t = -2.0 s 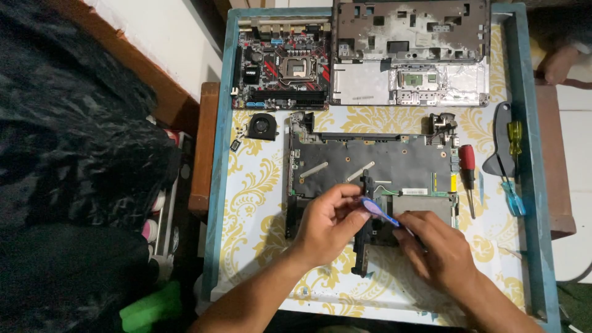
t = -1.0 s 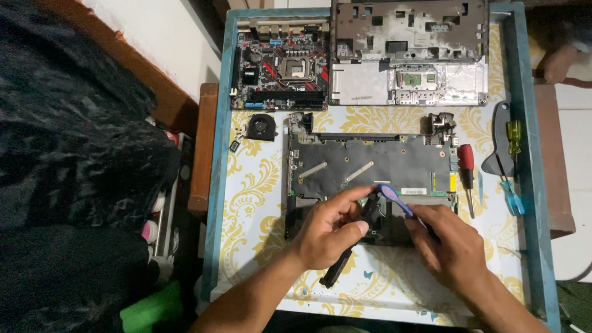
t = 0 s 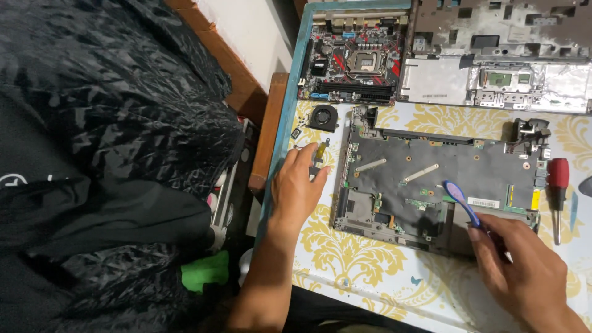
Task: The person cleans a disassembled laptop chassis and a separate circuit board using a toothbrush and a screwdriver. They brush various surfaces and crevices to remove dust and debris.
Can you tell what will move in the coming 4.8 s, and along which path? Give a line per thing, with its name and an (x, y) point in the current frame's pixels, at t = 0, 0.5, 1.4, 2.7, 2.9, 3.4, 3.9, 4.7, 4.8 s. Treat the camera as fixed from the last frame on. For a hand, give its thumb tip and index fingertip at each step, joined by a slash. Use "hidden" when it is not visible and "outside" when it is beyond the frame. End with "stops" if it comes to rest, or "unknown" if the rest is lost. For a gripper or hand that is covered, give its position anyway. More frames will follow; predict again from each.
blue toothbrush: (482, 228) (486, 225) (476, 228) (504, 217) outside outside outside outside outside
long black laptop speaker bar: (315, 168) (317, 175) (313, 170) (292, 169) (293, 169) (295, 177) stops
left hand: (326, 168)/(316, 145) (325, 170)/(313, 156) (307, 175)/(308, 160) (296, 189)/(290, 183) (294, 192)/(290, 181) (383, 209)/(373, 190) (431, 238)/(437, 227) (431, 232)/(430, 240) (429, 232)/(429, 240)
right hand: (477, 233)/(479, 216) (478, 235)/(479, 215) (465, 242)/(466, 224) (472, 237)/(473, 220) (520, 231)/(524, 213) (589, 203)/outside (557, 204)/(577, 190) (552, 204)/(568, 192) (552, 203)/(570, 190)

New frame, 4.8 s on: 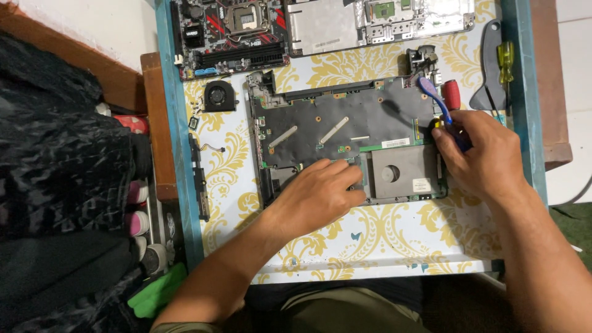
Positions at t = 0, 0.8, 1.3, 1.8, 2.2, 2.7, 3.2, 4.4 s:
blue toothbrush: (450, 122) (495, 92) (453, 106) (443, 97) (461, 82) (385, 116) stops
red-handled screwdriver: (451, 98) (451, 98) (451, 98) (451, 98) (451, 98) (458, 102) (289, 85) (261, 95)
left hand: (342, 195)/(342, 204) (349, 199)/(349, 201) (247, 142)/(240, 139) (258, 154)/(247, 163) (263, 152)/(251, 159) (266, 153)/(257, 154) (258, 141)/(261, 117) (251, 129)/(259, 113)
right hand: (440, 133)/(451, 116) (481, 122)/(492, 95) (475, 120)/(480, 99) (473, 120)/(481, 95) (479, 115)/(483, 96) (459, 120)/(473, 102) (294, 100)/(302, 82) (269, 108)/(271, 91)

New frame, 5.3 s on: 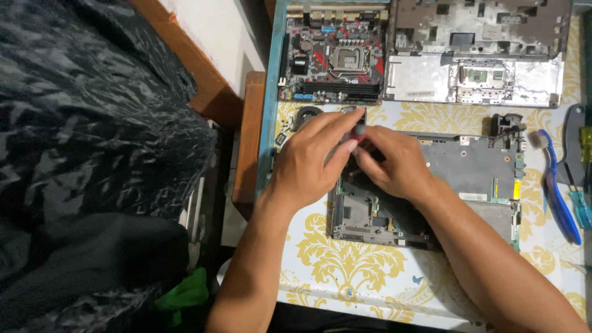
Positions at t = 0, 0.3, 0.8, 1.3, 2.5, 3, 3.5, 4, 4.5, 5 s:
red-handled screwdriver: (357, 135) (357, 142) (354, 146) (349, 141) (354, 141) (353, 145) (368, 141) (369, 141) (368, 148) (386, 145)
left hand: (350, 141)/(362, 108) (354, 144)/(365, 123) (354, 150)/(362, 124) (345, 146)/(352, 119) (356, 153)/(353, 143) (359, 155)/(351, 148) (356, 151)/(365, 143) (356, 151)/(355, 145) (350, 157)/(349, 150) (348, 159)/(349, 150)
right hand: (357, 150)/(354, 134) (356, 152)/(351, 139) (354, 152)/(350, 150) (352, 151)/(343, 144) (359, 148)/(355, 128) (359, 149)/(355, 130) (376, 146)/(372, 118) (360, 149)/(376, 113) (359, 157)/(381, 114) (379, 149)/(403, 117)

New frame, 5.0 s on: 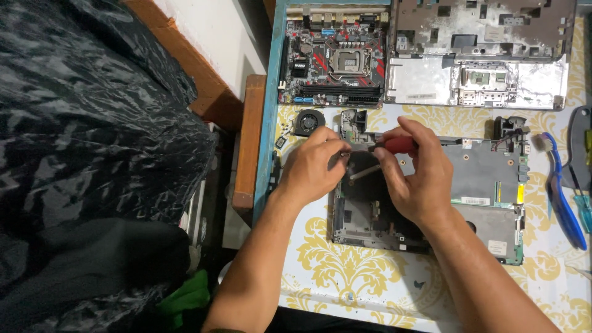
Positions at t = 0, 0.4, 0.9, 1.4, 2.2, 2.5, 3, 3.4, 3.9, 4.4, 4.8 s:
red-handled screwdriver: (385, 146) (403, 141) (408, 139) stops
left hand: (347, 160)/(348, 151) (328, 149)/(329, 143) (293, 140)/(295, 133) (290, 139)/(290, 144) (296, 142)/(300, 140) (296, 144)/(296, 139) (288, 142)/(291, 137) (293, 144)/(292, 143) (288, 135)/(288, 138) (287, 137)/(294, 134) (290, 143)/(296, 141)
right hand: (378, 150)/(402, 119) (395, 145)/(424, 113) (403, 140)/(432, 112) stops

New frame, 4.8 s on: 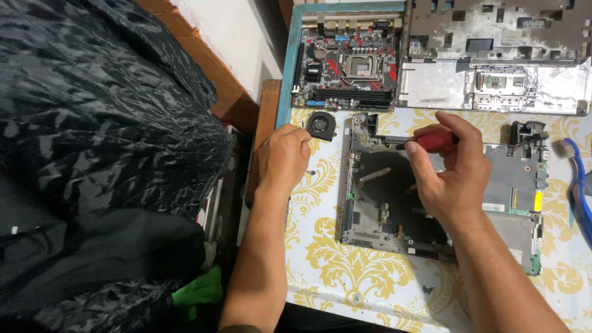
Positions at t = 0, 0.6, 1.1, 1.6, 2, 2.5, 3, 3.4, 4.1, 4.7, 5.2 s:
red-handled screwdriver: (420, 142) (390, 159) (385, 160) (374, 164) (354, 149) (352, 153) (353, 152) (360, 149) stops
left hand: (303, 144)/(309, 142) (305, 145)/(309, 140) (302, 142)/(305, 134) (301, 141)/(304, 132) (347, 157)/(354, 134) (363, 154)/(342, 146) (368, 154)/(350, 140) (366, 155)/(358, 135) (366, 160)/(362, 156) (362, 165)/(363, 153) (362, 161)/(353, 162)
right hand: (413, 145)/(441, 116) (382, 159)/(403, 129) (377, 162)/(391, 133) (362, 168)/(372, 151) (352, 166)/(353, 145) (357, 165)/(367, 135) (360, 164)/(367, 131) (359, 163)/(367, 125) (362, 160)/(364, 138) (360, 160)/(360, 138) (360, 161)/(378, 129)

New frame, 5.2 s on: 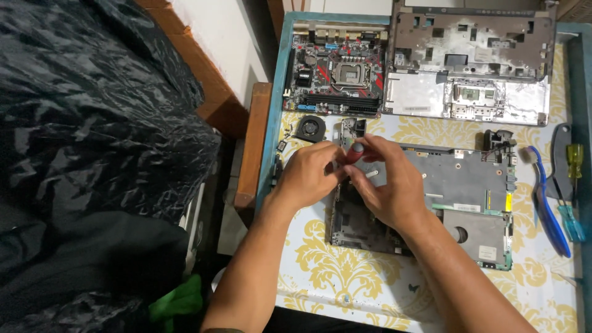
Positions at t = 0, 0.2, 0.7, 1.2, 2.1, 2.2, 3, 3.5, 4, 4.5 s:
red-handled screwdriver: (352, 156) (349, 157) (363, 152) (381, 143) stops
left hand: (352, 166)/(343, 167) (351, 171)/(342, 165) (337, 171)/(342, 165) (306, 148)/(303, 144) (291, 148)/(291, 146) (293, 148)/(293, 146) (294, 146)/(293, 148) (294, 145)/(292, 148) (291, 149)/(294, 145) (288, 150)/(291, 147)
right hand: (351, 166)/(370, 135) (345, 168)/(356, 141) (366, 157)/(380, 130) (390, 150)/(412, 121) (386, 150)/(408, 120) (386, 150)/(407, 120) (383, 150)/(404, 120) stops

